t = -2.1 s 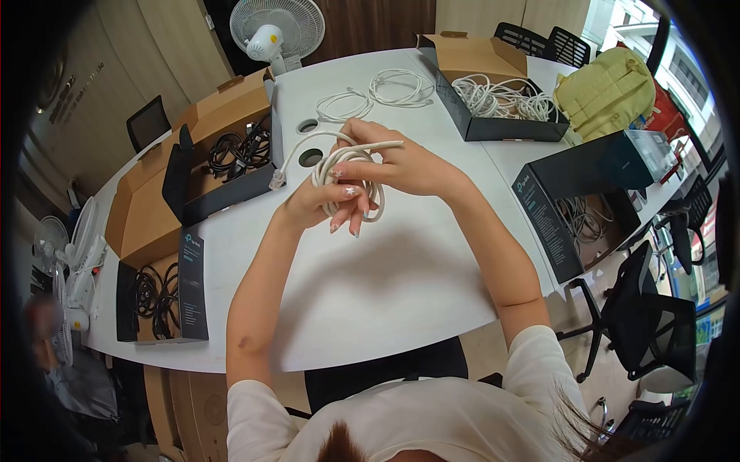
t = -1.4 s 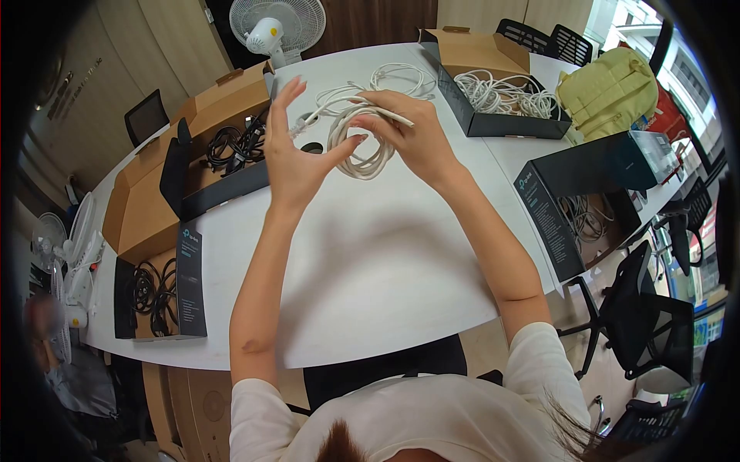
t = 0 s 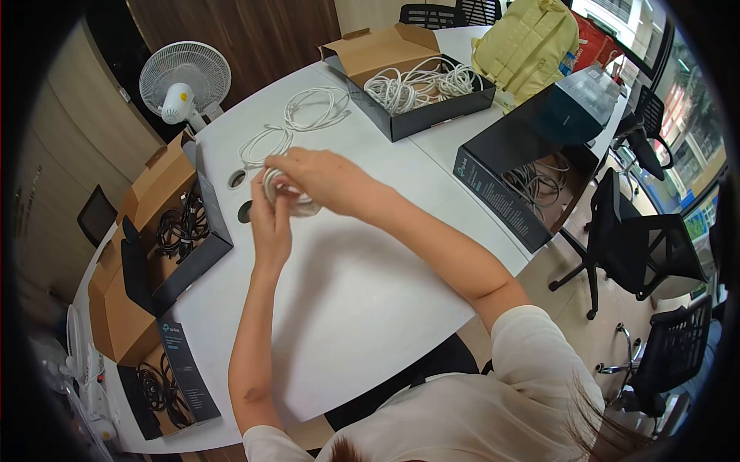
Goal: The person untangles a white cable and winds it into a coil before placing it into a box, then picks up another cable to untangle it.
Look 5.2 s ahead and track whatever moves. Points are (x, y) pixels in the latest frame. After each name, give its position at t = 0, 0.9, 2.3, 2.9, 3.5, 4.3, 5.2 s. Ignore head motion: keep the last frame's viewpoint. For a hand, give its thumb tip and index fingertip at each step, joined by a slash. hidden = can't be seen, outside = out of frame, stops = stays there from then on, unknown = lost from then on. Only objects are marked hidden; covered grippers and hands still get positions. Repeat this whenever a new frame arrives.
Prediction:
white network cable: (290, 192) (416, 95) (408, 97) hidden hidden hidden hidden
short white network cable: (266, 147) (266, 147) (266, 147) (266, 147) (273, 162) (323, 267) (213, 246)
left hand: (283, 190)/(273, 167) (306, 230)/(299, 204) (311, 234)/(312, 220) (306, 235)/(304, 221) (301, 233)/(300, 220) (203, 260)/(289, 256) (141, 267)/(155, 277)
right hand: (284, 181)/(273, 159) (423, 88)/(430, 85) (385, 93)/(417, 79) (362, 76)/(377, 53) (281, 175)/(278, 172) (282, 234)/(267, 236) (564, 426)/(469, 405)

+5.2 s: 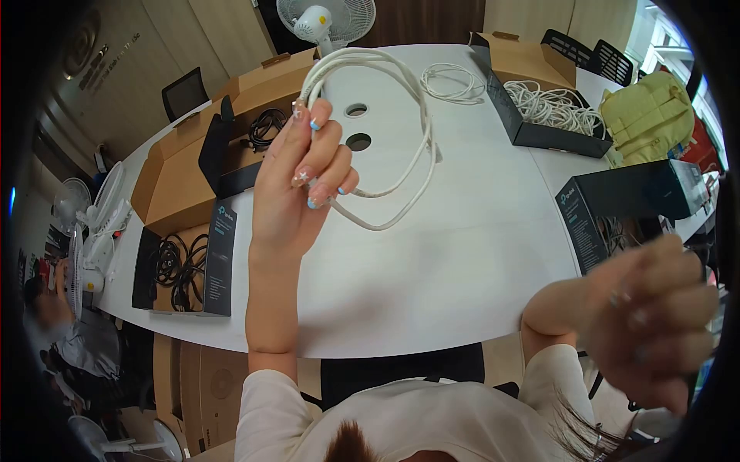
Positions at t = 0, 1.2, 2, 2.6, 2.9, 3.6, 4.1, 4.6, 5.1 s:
short white network cable: (370, 136) (373, 142) (385, 147) (368, 136) (357, 136) (327, 314) (405, 297) (410, 304) (442, 304)
left hand: (296, 107)/(317, 121) (325, 124)/(350, 148) (351, 124)/(393, 98) (346, 119)/(372, 91) (309, 107)/(344, 79) (262, 341)/(290, 353) (341, 338)/(384, 355) (339, 300)/(369, 338) (384, 342)/(463, 352)
right hand: (656, 380)/(608, 341) (631, 409)/(627, 381) (453, 130)/(460, 138) (410, 168)/(411, 166) (404, 178)/(408, 175) (412, 360)/(406, 348) (463, 296)/(434, 293) (477, 288)/(470, 324) (497, 267)/(489, 300)

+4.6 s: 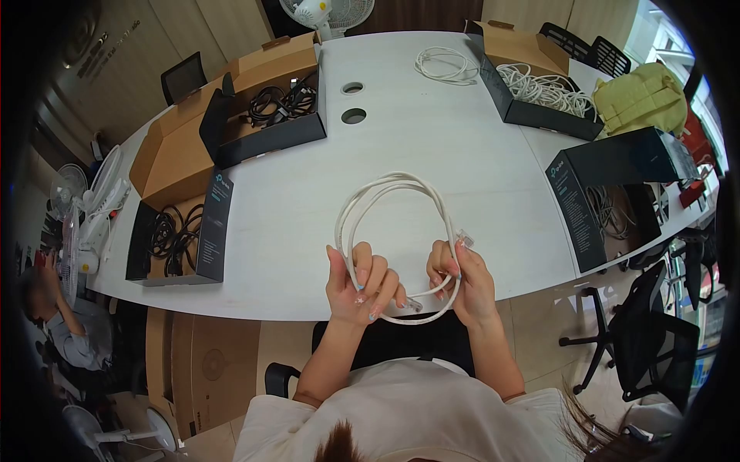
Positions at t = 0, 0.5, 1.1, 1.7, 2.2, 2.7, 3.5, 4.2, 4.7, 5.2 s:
short white network cable: (399, 246) (431, 249) (451, 236) (433, 228) (451, 208) (483, 92) (539, 88) hidden hidden hidden
long white network cable: (445, 66) (445, 66) (445, 66) (445, 66) (445, 66) (445, 66) (445, 66) (443, 66) (416, 130) (397, 236)
left hand: (329, 242)/(357, 279) (373, 282)/(454, 299) (424, 294)/(452, 288) (355, 238)/(385, 266) (400, 221)/(422, 216) (405, 235)/(405, 207) (429, 246)/(432, 233) (420, 252)/(427, 240) (381, 229)/(374, 201) (350, 246)/(361, 238)
right hand: (466, 235)/(460, 274) (486, 220)/(478, 253) (484, 230)/(471, 255) (489, 209)/(479, 188) (492, 177)/(481, 154) (530, 72)/(520, 56) (552, 63)/(574, 76) (446, 83)/(444, 79) (447, 166)/(439, 153) (471, 263)/(473, 252)

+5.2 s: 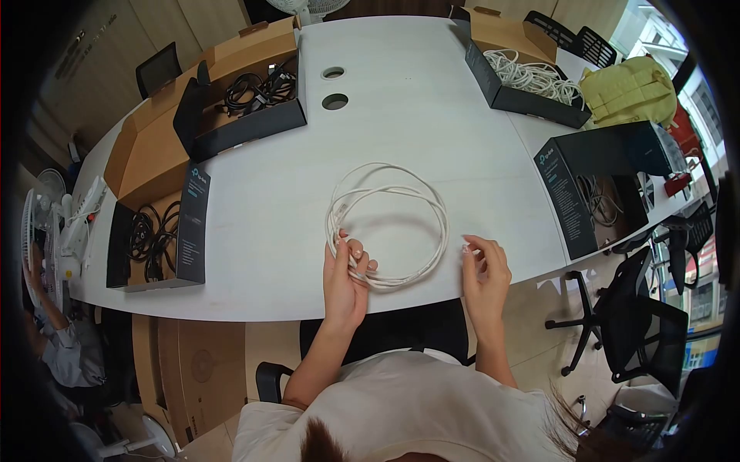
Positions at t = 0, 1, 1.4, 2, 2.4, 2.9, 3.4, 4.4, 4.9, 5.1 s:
long white network cable: (386, 228) (395, 233) (411, 240) (353, 223) (401, 256) (402, 242) (377, 226) (415, 232) (384, 237) (370, 237)
left hand: (338, 240)/(349, 232) (325, 238)/(350, 233) (335, 243)/(362, 251) (270, 231)/(283, 225) (331, 256)/(358, 269) (364, 232)/(411, 224) (356, 231)/(371, 251) (369, 300)/(368, 311) (311, 264)/(321, 280) (302, 247)/(305, 256)
right hand: (466, 254)/(467, 243) (481, 227)/(469, 218) (482, 209)/(470, 202) (509, 206)/(501, 201) (476, 160)/(471, 163) (406, 222)/(393, 208) (420, 301)/(414, 294) (468, 136)/(447, 135) (498, 162)/(487, 160) (468, 209)/(462, 211)

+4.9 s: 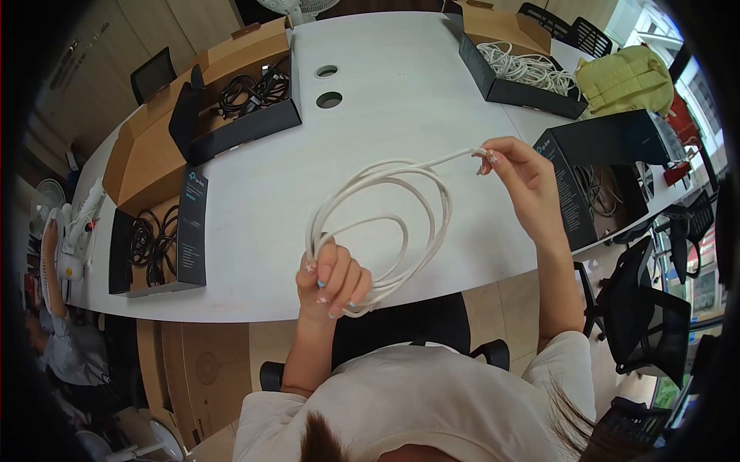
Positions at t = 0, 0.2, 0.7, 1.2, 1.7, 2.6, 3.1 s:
long white network cable: (379, 233) (365, 234) (353, 237) (384, 245) (383, 227) (359, 235) (367, 240)
left hand: (306, 263)/(316, 278) (297, 247)/(300, 255) (283, 235)/(281, 231) (305, 233)/(336, 247) (331, 216)/(335, 216) (301, 217)/(307, 232) (282, 245)/(284, 279)
right hand: (491, 155)/(481, 154) (463, 203)/(457, 205) (409, 262)/(398, 245) (416, 231)/(423, 188) (441, 202)/(443, 175) (404, 304)/(398, 295) (444, 243)/(446, 227)

